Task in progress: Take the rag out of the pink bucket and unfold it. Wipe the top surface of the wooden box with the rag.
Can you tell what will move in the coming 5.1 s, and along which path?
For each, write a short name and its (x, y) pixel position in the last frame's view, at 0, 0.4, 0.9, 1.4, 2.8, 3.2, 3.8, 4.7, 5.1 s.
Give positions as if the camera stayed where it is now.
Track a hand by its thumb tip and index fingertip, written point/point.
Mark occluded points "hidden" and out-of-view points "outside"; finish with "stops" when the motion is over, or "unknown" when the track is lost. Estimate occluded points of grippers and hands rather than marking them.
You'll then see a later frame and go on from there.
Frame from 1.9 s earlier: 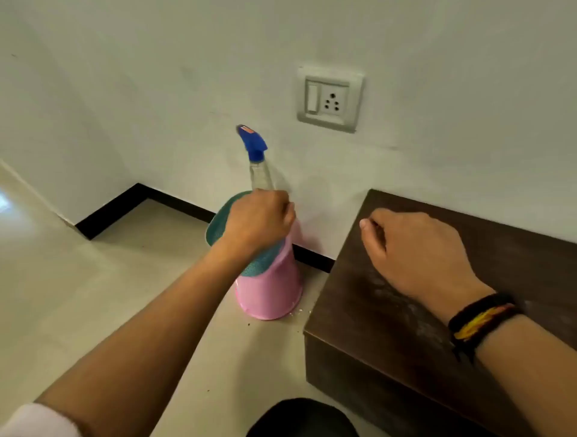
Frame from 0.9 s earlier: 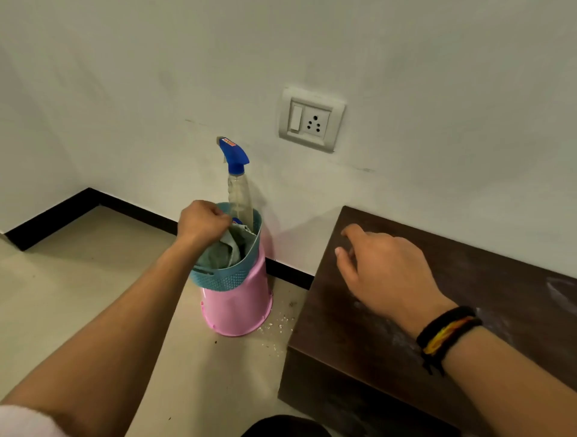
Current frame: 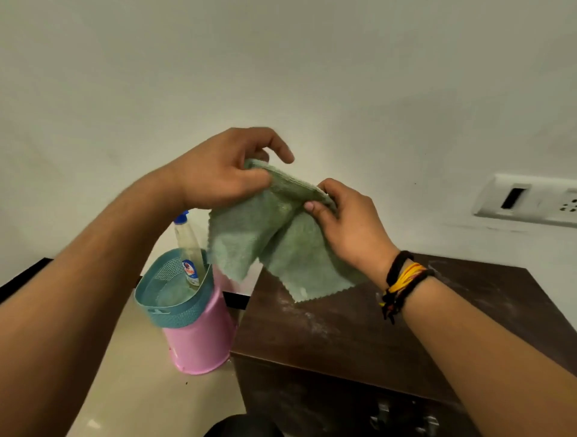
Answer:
light green rag: (278, 230) (333, 263) (335, 250) (314, 282) (311, 257) (298, 249) (304, 272) (337, 291) (353, 315)
left hand: (265, 177)/(291, 169) (309, 239)/(309, 224) (334, 215)/(328, 230) (322, 313)/(331, 289) (332, 268)/(335, 247) (317, 256)/(319, 237) (326, 280)/(330, 259) (363, 303)/(360, 275) (391, 340)/(387, 309)
right hand: (308, 201)/(314, 206) (344, 226)/(337, 227) (341, 211)/(336, 208) (363, 244)/(360, 249) (338, 282)/(341, 258) (343, 281)/(347, 256) (363, 283)/(364, 260) (386, 316)/(381, 286) (399, 328)/(395, 295)

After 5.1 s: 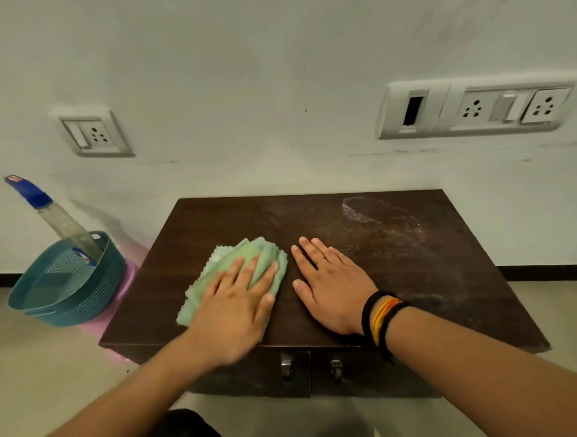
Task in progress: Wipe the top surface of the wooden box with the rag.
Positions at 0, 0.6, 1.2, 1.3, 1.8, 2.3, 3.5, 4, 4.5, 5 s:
light green rag: (234, 275) (259, 249) (280, 234) (278, 259) (324, 223) (300, 211) (413, 211) (397, 201) (442, 256) (446, 258)
left hand: (273, 293)/(280, 259) (292, 266)/(293, 238) (307, 249)/(293, 211) (310, 283)/(302, 244) (353, 239)/(356, 215) (326, 221)/(323, 200) (439, 228)/(445, 206) (421, 216)/(421, 196) (475, 280)/(484, 254) (473, 278)/(472, 246)
right hand: (293, 277)/(293, 242) (316, 268)/(319, 235) (345, 260)/(344, 229) (353, 262)/(351, 230) (370, 248)/(373, 219) (382, 244)/(382, 215) (466, 264)/(468, 232) (484, 277)/(485, 243) (496, 279)/(478, 254) (504, 282)/(483, 261)

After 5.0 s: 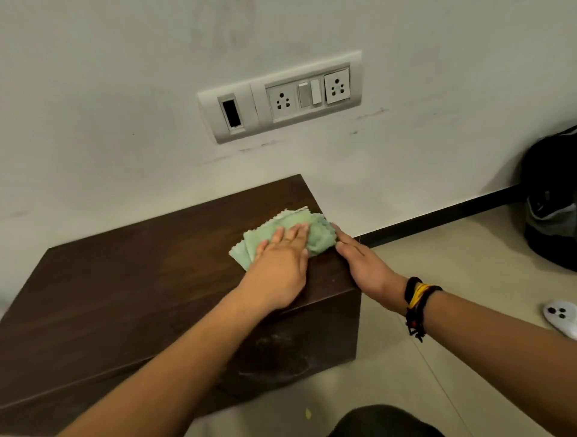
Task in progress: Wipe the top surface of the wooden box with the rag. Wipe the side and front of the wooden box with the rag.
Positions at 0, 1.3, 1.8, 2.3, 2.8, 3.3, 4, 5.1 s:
light green rag: (283, 235) hidden hidden hidden outside (27, 420) (37, 411) (18, 433)

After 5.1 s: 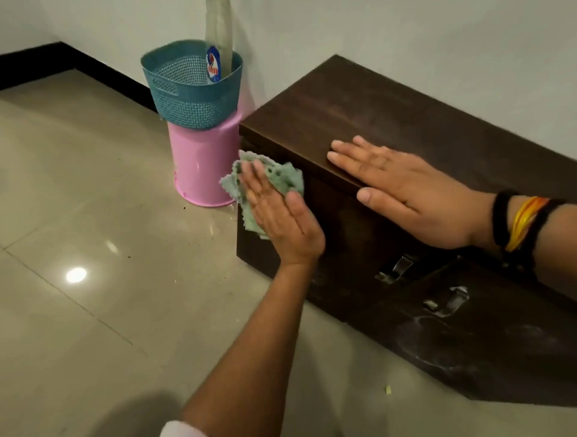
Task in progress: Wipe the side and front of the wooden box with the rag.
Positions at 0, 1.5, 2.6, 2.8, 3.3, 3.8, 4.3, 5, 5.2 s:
light green rag: (263, 189) (263, 233) (305, 259) (291, 255) (279, 255) (281, 251) (334, 291) (389, 322) (438, 334)
left hand: (288, 189)/(255, 169) (269, 229)/(247, 223) (318, 255)/(286, 241) (297, 252)/(271, 244) (265, 250)/(249, 248) (280, 249)/(265, 249) (351, 289)/(319, 278) (412, 324)/(392, 338) (469, 374)/(460, 337)
right hand: (359, 190)/(332, 153) (356, 196)/(330, 153) (357, 192)/(330, 150) (357, 194)/(332, 151) (356, 190)/(331, 151) (353, 190)/(331, 152) (374, 204)/(348, 162) outside/(545, 255) outside/(544, 257)

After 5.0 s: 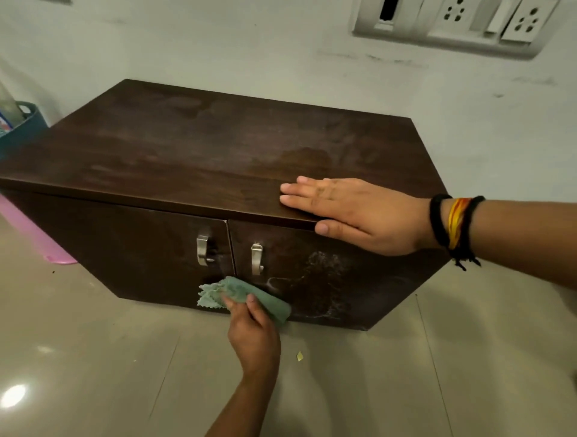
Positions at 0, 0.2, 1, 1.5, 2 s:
light green rag: (243, 296) (285, 288) (314, 271) (383, 278) (353, 279)
left hand: (254, 289)/(259, 308) (317, 309)/(304, 282) (330, 294)/(350, 269) (370, 300)/(385, 280) (341, 296)/(372, 282)
right hand: (315, 220)/(285, 193) (317, 220)/(286, 195) (350, 214)/(320, 195) (368, 223)/(338, 195) (369, 224)/(337, 196)

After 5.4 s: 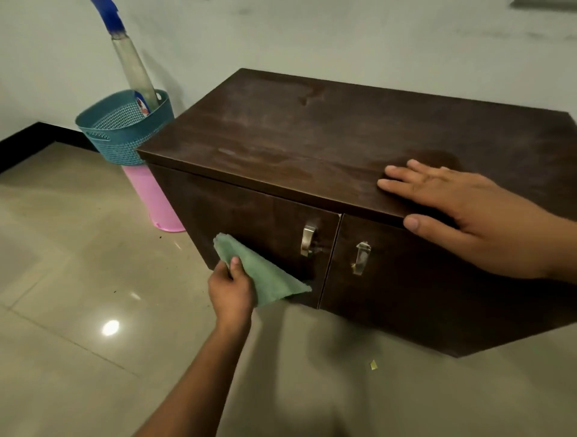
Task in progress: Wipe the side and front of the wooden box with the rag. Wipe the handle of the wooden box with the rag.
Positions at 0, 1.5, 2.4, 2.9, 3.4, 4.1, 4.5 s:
light green rag: hidden (287, 249) (285, 251) (303, 275) (288, 290) (352, 256) (359, 263)

